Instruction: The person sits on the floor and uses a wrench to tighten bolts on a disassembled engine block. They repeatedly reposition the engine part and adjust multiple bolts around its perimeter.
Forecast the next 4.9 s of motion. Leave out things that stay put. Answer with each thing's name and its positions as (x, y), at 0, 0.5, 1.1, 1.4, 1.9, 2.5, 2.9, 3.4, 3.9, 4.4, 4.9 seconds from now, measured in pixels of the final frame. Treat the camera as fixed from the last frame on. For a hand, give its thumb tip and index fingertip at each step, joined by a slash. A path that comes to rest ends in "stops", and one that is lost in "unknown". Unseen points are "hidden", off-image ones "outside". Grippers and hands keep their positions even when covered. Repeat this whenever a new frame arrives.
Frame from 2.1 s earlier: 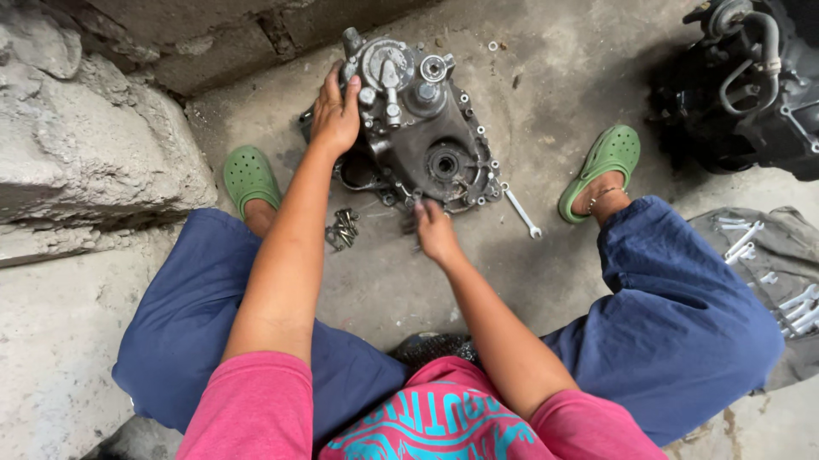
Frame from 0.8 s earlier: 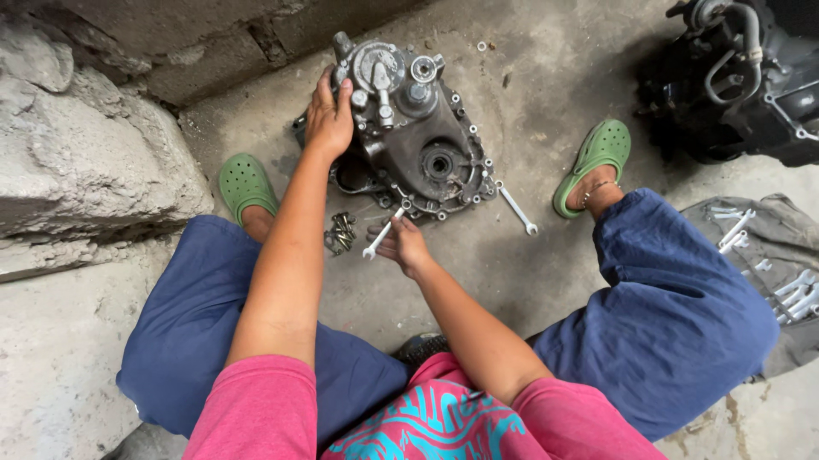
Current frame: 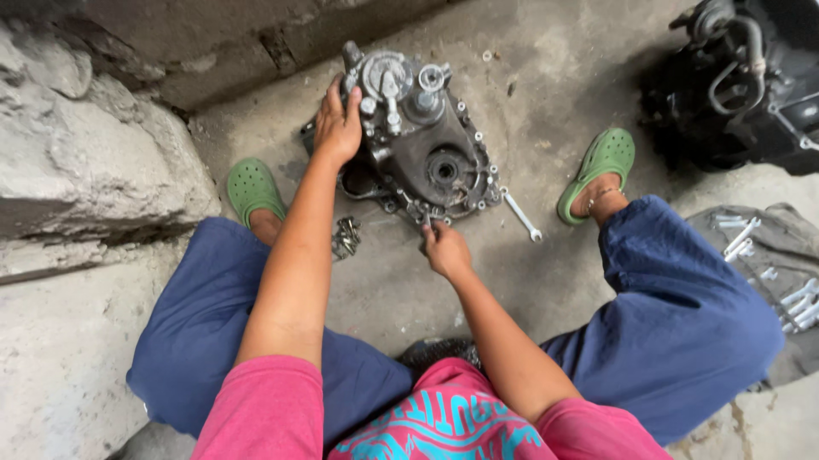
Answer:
silver combination wrench: (425, 224) (385, 231) (430, 194) (486, 168) (465, 187) stops
small steel bolt: (411, 208) (411, 208) (411, 208) (404, 203) (393, 196) stops
left hand: (363, 67)/(339, 47) (363, 66)/(338, 49) (356, 59)/(332, 40) (311, 126)/(281, 136) (405, 200)/(391, 195) (401, 200)/(387, 200) (402, 194)/(385, 191) (404, 193)/(392, 196) (402, 189)/(394, 200) (404, 187)/(392, 200) (407, 200)/(396, 186)
right hand: (419, 219)/(424, 224) (393, 207)/(374, 213) (419, 200)/(436, 192) (474, 172)/(491, 170) (447, 176)/(464, 178) (453, 181)/(464, 187) stops

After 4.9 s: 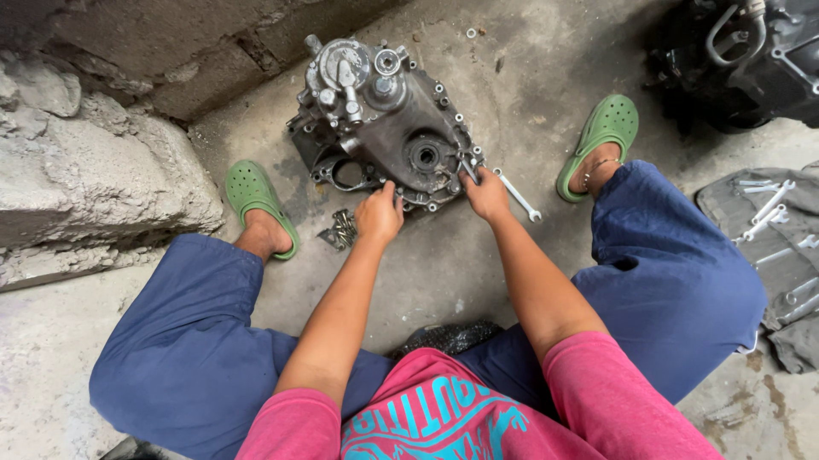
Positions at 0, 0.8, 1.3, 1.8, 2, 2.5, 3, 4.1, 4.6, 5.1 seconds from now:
silver combination wrench: (472, 174) (490, 175) (492, 174) (483, 172) (486, 173) (483, 173) (484, 173) (380, 182) (421, 182) (402, 202)
small steel bolt: (393, 192) (332, 238) hidden hidden hidden hidden hidden hidden hidden hidden
left hand: (408, 190)/(396, 178) (341, 234)/(332, 234) (343, 219)/(328, 217) (390, 165)/(377, 166) (389, 164)/(376, 164) (382, 150)/(379, 156) (385, 147)/(388, 157) (396, 117)/(370, 75) (381, 94)/(370, 64) (374, 71)/(341, 80)
right hand: (455, 166)/(467, 173) (469, 168)/(477, 182) (471, 167)/(476, 181) (464, 170)/(474, 178) (467, 169)/(477, 179) (464, 168)/(471, 174) (464, 167)/(472, 175) (374, 167)/(358, 164) (421, 183)/(430, 183) (395, 190)/(386, 195)

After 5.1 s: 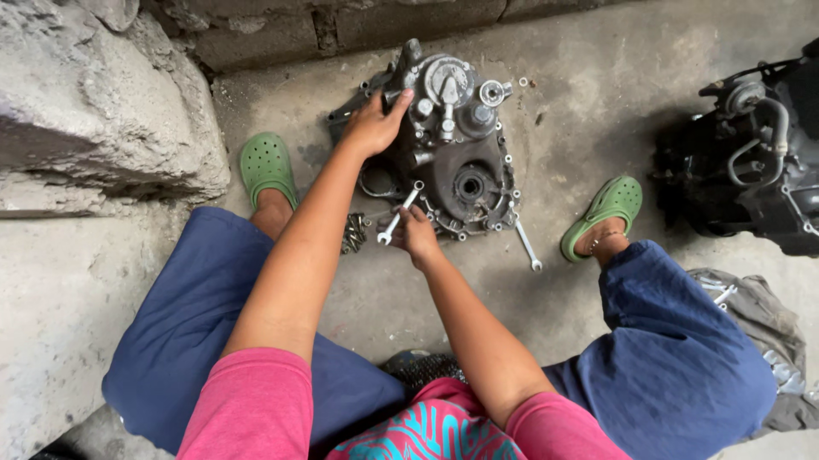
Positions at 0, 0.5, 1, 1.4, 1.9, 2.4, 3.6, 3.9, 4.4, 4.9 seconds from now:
silver combination wrench: (402, 212) (393, 218) (396, 228) (382, 206) (410, 210) (387, 213) (389, 214) (376, 204) (420, 205) (392, 214)
left hand: (423, 81)/(379, 76) (423, 96)/(380, 82) (416, 94)/(376, 80) (414, 90)/(372, 77) (409, 86)/(370, 72) (409, 88)/(370, 74) (405, 95)/(368, 82) stops
right hand: (399, 199)/(387, 200) (388, 201)/(379, 207) (394, 218)/(385, 220) (380, 197)/(370, 192) (403, 216)/(400, 219) (383, 209)/(373, 209) (387, 215)/(369, 221) (380, 190)/(357, 194) (418, 206)/(428, 218) (393, 206)/(375, 214)

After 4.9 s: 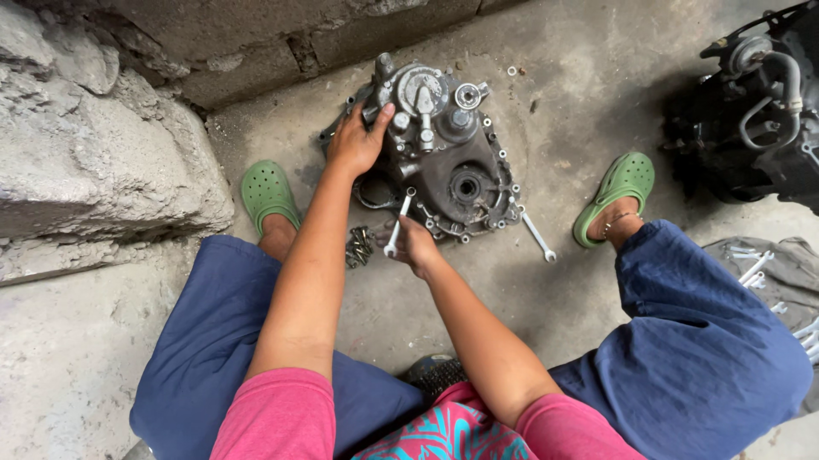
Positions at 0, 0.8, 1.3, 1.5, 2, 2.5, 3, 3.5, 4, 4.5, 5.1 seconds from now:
silver combination wrench: (401, 221) (421, 209) (512, 215) (519, 210) (494, 212) (493, 213) (490, 208) (492, 211) (491, 209) stops
small steel bolt: (411, 192) (411, 192) (396, 184) (390, 181) (391, 185) (384, 184) stops
left hand: (395, 103)/(359, 94) (393, 102)/(357, 96) (371, 173)/(358, 171) (393, 186)/(383, 185) (394, 180)/(384, 187) (389, 175)/(378, 184) (382, 169)/(391, 183) (380, 173)/(383, 192) (386, 173)/(389, 189) (382, 172)/(385, 190) (388, 163)/(380, 190)
right hand: (401, 213)/(384, 223) (412, 208)/(410, 220) (513, 227)/(531, 225) (516, 223)/(526, 220) (495, 226)/(506, 222) (493, 225)/(504, 221) (492, 222)/(503, 217) (492, 223)/(503, 219) (492, 221)/(503, 216) (490, 219)/(501, 213) (491, 216)/(500, 206)

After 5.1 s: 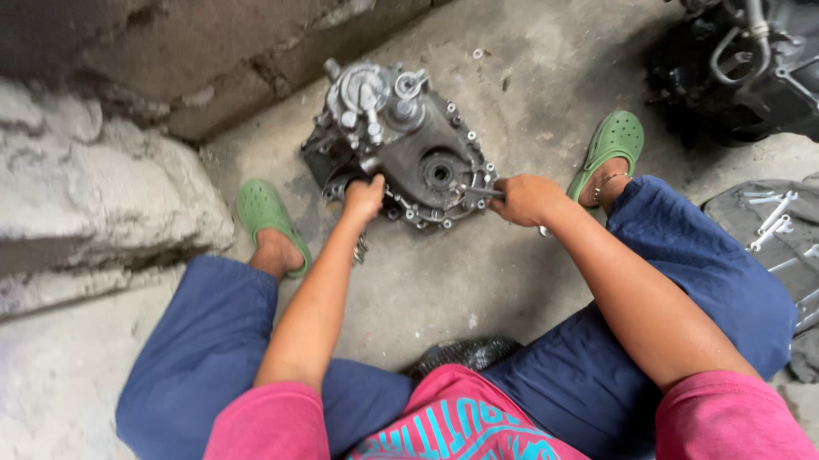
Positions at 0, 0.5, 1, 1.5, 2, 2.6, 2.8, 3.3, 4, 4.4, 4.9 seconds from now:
gray metal engine casing: (397, 143) (397, 143) (397, 143) (399, 151) (403, 177) (406, 160) (416, 148) (409, 155) (403, 148) stops
silver combination wrench: (486, 192) (489, 203) (478, 187) (509, 222) (501, 240) (518, 171) (532, 156) (523, 170) (522, 142) (427, 204) (413, 211)
small steel bolt: (381, 187) (345, 255) hidden hidden hidden hidden hidden hidden hidden hidden hidden
left hand: (385, 171)/(382, 198) (349, 239)/(344, 260) (320, 209)/(307, 205) (395, 152)/(350, 64) (418, 170)/(404, 113) (418, 111)/(375, 93) (420, 101)/(376, 80) (376, 148)/(330, 112) (391, 161)/(344, 169) (401, 180)/(327, 138) (406, 177)/(330, 133)
right hand: (489, 204)/(498, 193) (486, 214)/(498, 205) (477, 196)/(487, 192) (500, 203)/(487, 211) (505, 233)/(485, 217) (521, 158)/(503, 154) (525, 141)/(522, 163) (517, 154)/(522, 158) (518, 137)/(516, 154) (429, 195)/(422, 209) (407, 193)/(401, 199)

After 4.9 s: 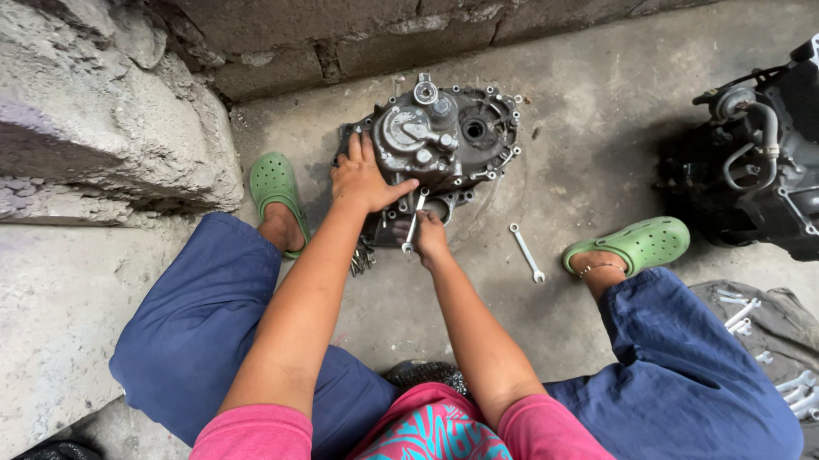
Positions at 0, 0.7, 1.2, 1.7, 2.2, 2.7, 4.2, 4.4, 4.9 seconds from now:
silver combination wrench: (415, 221) (451, 213) (446, 203) (449, 202) (448, 203) (451, 201) (446, 213) (445, 214) (450, 206)
left hand: (422, 188)/(360, 125) (415, 190)/(355, 131) (417, 193)/(356, 130) (418, 195)/(356, 131) (416, 193)/(356, 131) (417, 194)/(357, 131) (440, 212)/(414, 193) (445, 213)/(416, 191) (454, 219)/(418, 196)
right hand: (414, 203)/(406, 207) (433, 197)/(439, 209) (423, 188)/(422, 186) (422, 190)/(421, 188) (421, 191)/(423, 188) (419, 191)/(424, 190) (432, 208)/(422, 196) (433, 208)/(420, 194) (440, 203)/(428, 196)

